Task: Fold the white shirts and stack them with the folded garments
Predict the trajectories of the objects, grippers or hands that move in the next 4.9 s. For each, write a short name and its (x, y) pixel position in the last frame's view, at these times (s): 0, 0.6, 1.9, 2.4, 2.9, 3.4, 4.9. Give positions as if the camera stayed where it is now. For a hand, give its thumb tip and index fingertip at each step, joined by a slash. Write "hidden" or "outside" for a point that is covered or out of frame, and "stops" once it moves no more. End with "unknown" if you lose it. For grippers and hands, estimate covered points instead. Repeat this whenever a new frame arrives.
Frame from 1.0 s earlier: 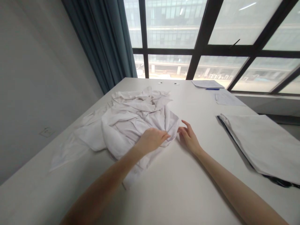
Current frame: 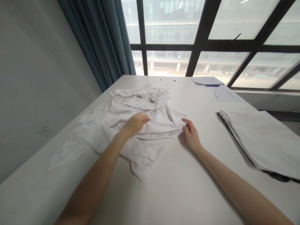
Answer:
white button-up shirt: (143, 133) (146, 134) (149, 133) (152, 136) (157, 132) (152, 129) (155, 127)
left hand: (150, 119)/(146, 124) (158, 125)/(153, 130) (153, 120)/(150, 126) (157, 124)/(156, 126) (133, 119)/(138, 116) (113, 114)/(117, 108) (160, 149)/(162, 134)
right hand: (184, 127)/(181, 120) (170, 140)/(166, 130) (208, 119)/(210, 112) (179, 132)/(175, 132) (195, 120)/(194, 121) (199, 121)/(199, 119) (178, 133)/(178, 134)

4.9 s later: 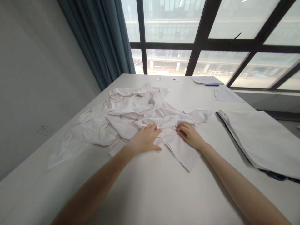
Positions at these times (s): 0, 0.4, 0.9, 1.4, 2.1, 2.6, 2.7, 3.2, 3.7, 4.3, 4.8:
white button-up shirt: (155, 126) (155, 126) (152, 126) (152, 127) (154, 126) (156, 128) (157, 129) (159, 132) (160, 148) (162, 150) (164, 148)
left hand: (159, 148)/(161, 133) (152, 131)/(155, 133) (94, 104)/(95, 101) (85, 108)/(82, 99) (128, 112)/(130, 111) unknown
right hand: (177, 132)/(177, 134) (178, 133)/(177, 134) (178, 133)/(177, 134) (177, 133)/(178, 134) (178, 132)/(179, 134) (189, 137)/(190, 139) (189, 144)/(188, 144) (195, 160)/(190, 159) (220, 182)/(216, 187) (205, 122)/(206, 110) (228, 106)/(228, 107)

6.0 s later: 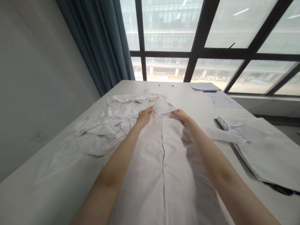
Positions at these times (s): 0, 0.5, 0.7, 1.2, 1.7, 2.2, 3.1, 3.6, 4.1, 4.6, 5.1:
left hand: (151, 111)/(155, 108) (148, 114)/(151, 109) (152, 115)/(154, 108) (152, 109)/(151, 111) (156, 110)/(153, 109) (157, 111)/(155, 109) (151, 107)/(149, 102) (157, 112)/(150, 104) unknown
right hand: (171, 112)/(171, 114) (169, 116)/(168, 106) (165, 116)/(164, 111) (171, 110)/(170, 113) (168, 110)/(171, 111) (170, 110)/(171, 114) (174, 110)/(173, 114) (173, 111)/(172, 112) (177, 111)/(177, 109) (174, 113)/(173, 105) (175, 115)/(175, 114)

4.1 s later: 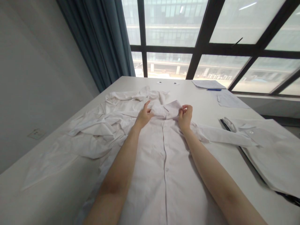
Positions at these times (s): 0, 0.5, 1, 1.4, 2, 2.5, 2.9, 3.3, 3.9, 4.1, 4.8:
right hand: (182, 111)/(181, 108) (178, 112)/(177, 104) (178, 115)/(178, 113) (190, 111)/(190, 111) (187, 112)/(183, 111) (182, 116)/(181, 117) (188, 111)/(187, 110) (187, 115)/(183, 115) (200, 120)/(200, 120) (198, 118)/(197, 120) (193, 119)/(194, 120)

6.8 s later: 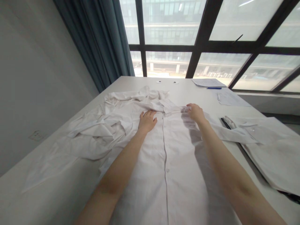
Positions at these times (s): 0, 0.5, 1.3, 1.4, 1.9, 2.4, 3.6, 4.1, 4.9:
left hand: (156, 118)/(157, 113) (150, 103)/(148, 101) (149, 105)/(150, 104) (150, 108)/(151, 107) (151, 107)/(152, 105) (152, 107)/(154, 105) (152, 110)/(153, 104) (163, 114)/(167, 109) (162, 115)/(166, 111)
right hand: (188, 109)/(186, 107) (181, 103)/(180, 108) (184, 104)/(182, 104) (183, 108)/(180, 106) (176, 108)/(174, 102) (177, 107)/(175, 105) (178, 111)/(176, 106) (174, 114)/(167, 109) (174, 113)/(170, 108)

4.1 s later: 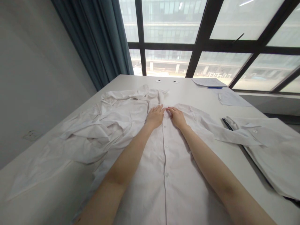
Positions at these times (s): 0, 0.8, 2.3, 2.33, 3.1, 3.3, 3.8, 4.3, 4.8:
left hand: (162, 114)/(166, 109) (161, 116)/(165, 111) (151, 111)/(150, 103) (152, 111)/(150, 103) (149, 111)/(152, 102) (148, 112)/(152, 104) (158, 114)/(161, 109) stops
right hand: (174, 114)/(166, 109) (173, 113)/(169, 108) (176, 112)/(174, 108) (176, 112)/(174, 108) (178, 114)/(172, 110) (178, 115)/(173, 110) (174, 114)/(168, 110) (174, 114)/(171, 110) (172, 113)/(171, 110)

